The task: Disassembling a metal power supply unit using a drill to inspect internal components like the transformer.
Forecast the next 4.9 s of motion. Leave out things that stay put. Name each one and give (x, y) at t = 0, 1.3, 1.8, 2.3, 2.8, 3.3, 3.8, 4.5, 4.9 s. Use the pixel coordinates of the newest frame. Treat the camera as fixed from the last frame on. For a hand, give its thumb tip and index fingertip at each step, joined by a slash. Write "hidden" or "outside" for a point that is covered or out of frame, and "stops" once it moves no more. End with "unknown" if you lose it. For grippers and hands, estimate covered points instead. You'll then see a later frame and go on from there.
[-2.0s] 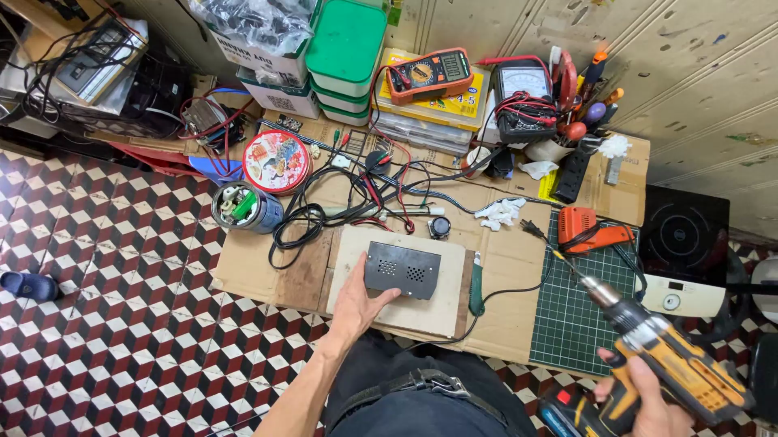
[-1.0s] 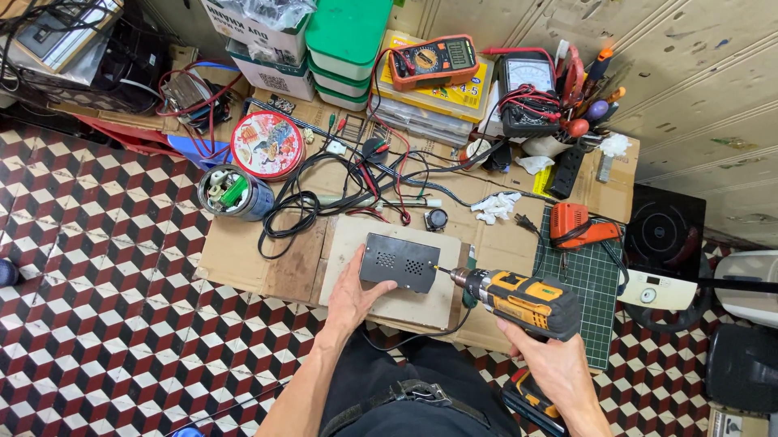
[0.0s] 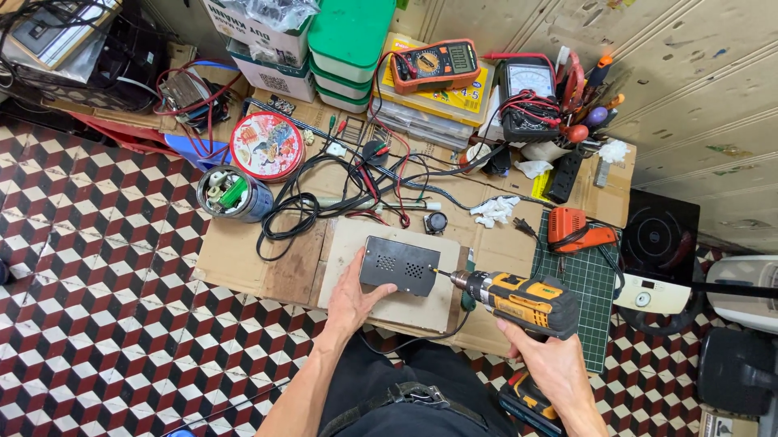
yellow and black cordless drill: (520, 302) (476, 287) (485, 289) (487, 310) (470, 343) (465, 342) (455, 323) (441, 309) (441, 313)
left hand: (394, 290)/(361, 248) (389, 290)/(354, 245) (425, 272)/(427, 263) (427, 273)/(427, 268) (393, 282)/(393, 271) (399, 289)/(399, 281) stops
right hand: (502, 324)/(506, 317) (463, 320)/(472, 318) (463, 319)/(474, 312) (460, 334)/(466, 333) (442, 364)/(443, 352) (438, 363)/(437, 354) (436, 350)/(441, 347) (421, 338)/(436, 338) (417, 340)/(432, 330)

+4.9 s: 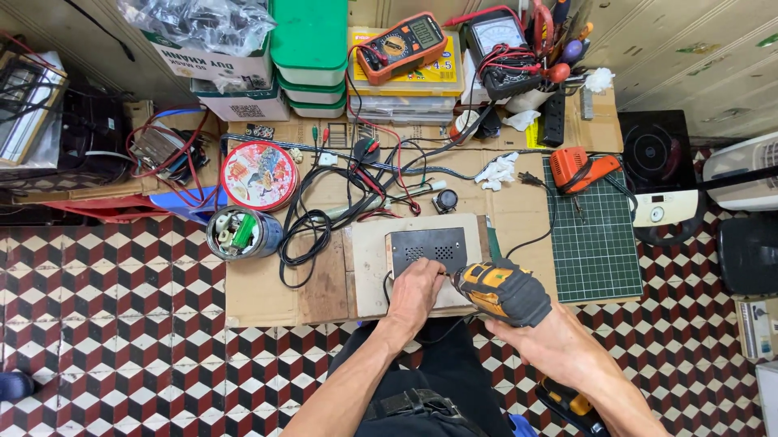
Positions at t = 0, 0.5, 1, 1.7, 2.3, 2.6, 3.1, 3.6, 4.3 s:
yellow and black cordless drill: (497, 290) (499, 299) (567, 317) (533, 306) (490, 290) (476, 285) (473, 286) (450, 274) (421, 263)
left hand: (442, 278)/(440, 271) (441, 278)/(440, 271) (448, 275)/(440, 274) (337, 271)/(363, 258) (361, 269)/(374, 265) (395, 271)/(390, 262) (396, 268)/(388, 256) stops
right hand: (484, 323)/(492, 309) (483, 333)/(497, 331) (535, 342)/(534, 322) (503, 334)/(499, 314) (469, 323)/(463, 301) (456, 315)/(453, 302) (455, 320)/(451, 310) (443, 306)/(444, 296) (433, 297)/(431, 244)

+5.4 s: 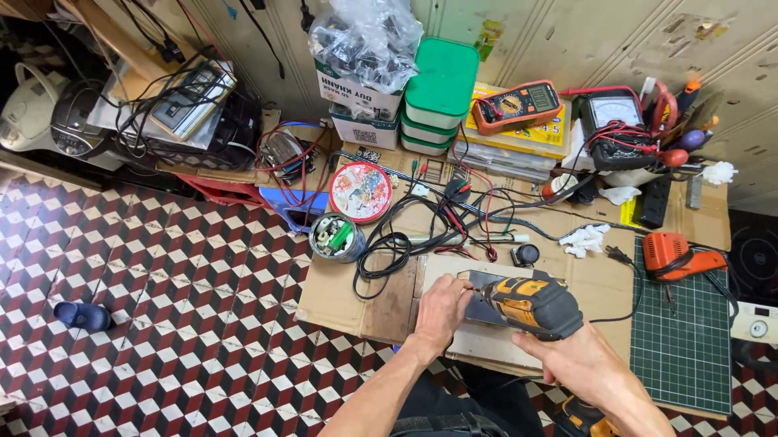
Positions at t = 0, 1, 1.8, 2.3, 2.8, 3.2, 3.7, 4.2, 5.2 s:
yellow and black cordless drill: (529, 303) (728, 404) (643, 320) (650, 328) stops
open blue can of small parts: (337, 238) (337, 238) (337, 238) (337, 238) (314, 241) (400, 238) (470, 246) (453, 230) (379, 197)
round red tin with patterned lid: (361, 191) (361, 191) (361, 191) (361, 191) (361, 191) (350, 195) (353, 198) (349, 218) (339, 247)
left hand: (470, 295)/(469, 287) (432, 294)/(433, 294) (388, 334)/(390, 321) (303, 309)/(308, 301) (262, 297)/(271, 296) (322, 174)/(324, 168) (343, 157)/(345, 155) (344, 167)/(346, 163) (313, 206)/(314, 199)
right hand: (511, 337)/(529, 339) (708, 403)/(688, 387) (635, 341)/(645, 340) (381, 261)/(387, 249) (325, 230)/(336, 223) (416, 238)/(414, 236) (488, 252)/(482, 254) (465, 228)/(460, 230) (377, 185)/(379, 192)

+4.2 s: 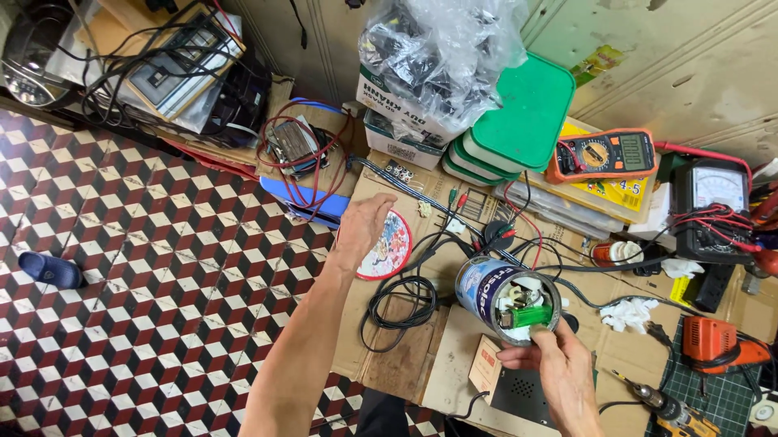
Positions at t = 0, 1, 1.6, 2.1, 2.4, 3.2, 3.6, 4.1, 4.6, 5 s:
black metal power supply unit: (523, 386) (523, 386) (523, 386) (523, 386) (529, 377) (526, 366) (528, 365) (525, 365) (515, 372) (502, 385)
open blue can of small parts: (508, 300) (417, 231) (411, 220) stops
round red tin with patterned lid: (378, 244) (361, 277) (359, 270) (374, 275) stops
left hand: (392, 204)/(394, 198) (346, 241)/(348, 231) (368, 288)/(358, 258) (362, 312)/(361, 296) (492, 399)/(484, 366) (487, 402)/(493, 373) (487, 397)/(494, 383) (485, 387)/(491, 377) (527, 340)/(511, 362) (510, 369)/(495, 379)
right hand: (538, 323)/(525, 314) (430, 237)/(427, 238) (586, 371)/(597, 348) outside/(639, 413) (548, 433)/(575, 370) (556, 429)/(564, 357) (556, 432)/(565, 359) (557, 421)/(572, 359) (592, 369)/(551, 395) (575, 382)/(541, 401)

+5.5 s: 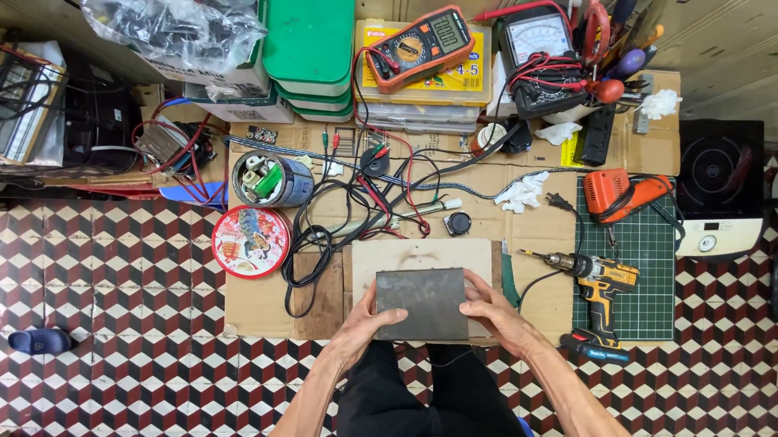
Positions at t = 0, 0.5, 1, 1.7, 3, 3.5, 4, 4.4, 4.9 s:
yellow and black cordless drill: (601, 274) (601, 274) (601, 274) (595, 271) (584, 362) (584, 359) (586, 362) (579, 356) (607, 347)
black metal power supply unit: (421, 305) (429, 282) (436, 289) (424, 278) (440, 284) stops
left hand: (404, 316)/(385, 278) (421, 318)/(384, 253) (423, 314)/(394, 261) (398, 309)/(386, 287) (437, 322)/(398, 263) stops
right hand: (466, 305)/(463, 273) (459, 319)/(462, 242) (470, 315)/(473, 254) (580, 302)/(605, 297) (555, 379)/(559, 358) (556, 378)/(560, 359) (557, 380)/(562, 365) (553, 379)/(558, 360) (571, 359)/(569, 345)

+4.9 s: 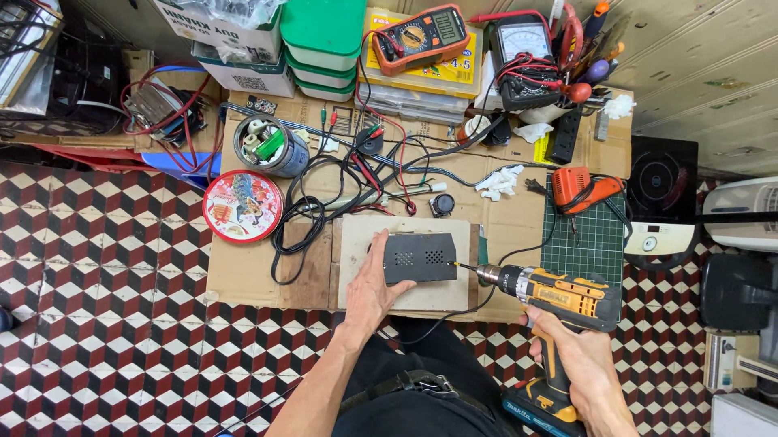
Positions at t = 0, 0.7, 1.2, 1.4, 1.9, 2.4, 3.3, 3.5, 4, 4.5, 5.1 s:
yellow and black cordless drill: (562, 299) (512, 293) (519, 285) (519, 288) (524, 294) (513, 261) (538, 279) (525, 270) (510, 267) (480, 237) (482, 238)
left hand: (413, 287)/(382, 229) (412, 286)/(383, 231) (443, 277)/(441, 246) (450, 269)/(451, 255) (451, 263)/(450, 256) (449, 262)/(442, 258) (449, 261)/(440, 258) (420, 247)/(413, 243) (425, 240)/(423, 228) stops
right hand: (532, 311)/(530, 302) (503, 320)/(515, 296) (499, 312)/(503, 290) (495, 314)/(504, 303) (496, 319)/(509, 309) (485, 286)/(487, 271) (504, 301)/(506, 287) (493, 295)/(495, 281) (483, 292)/(484, 280) (471, 268)/(486, 254) (463, 269)/(469, 253)

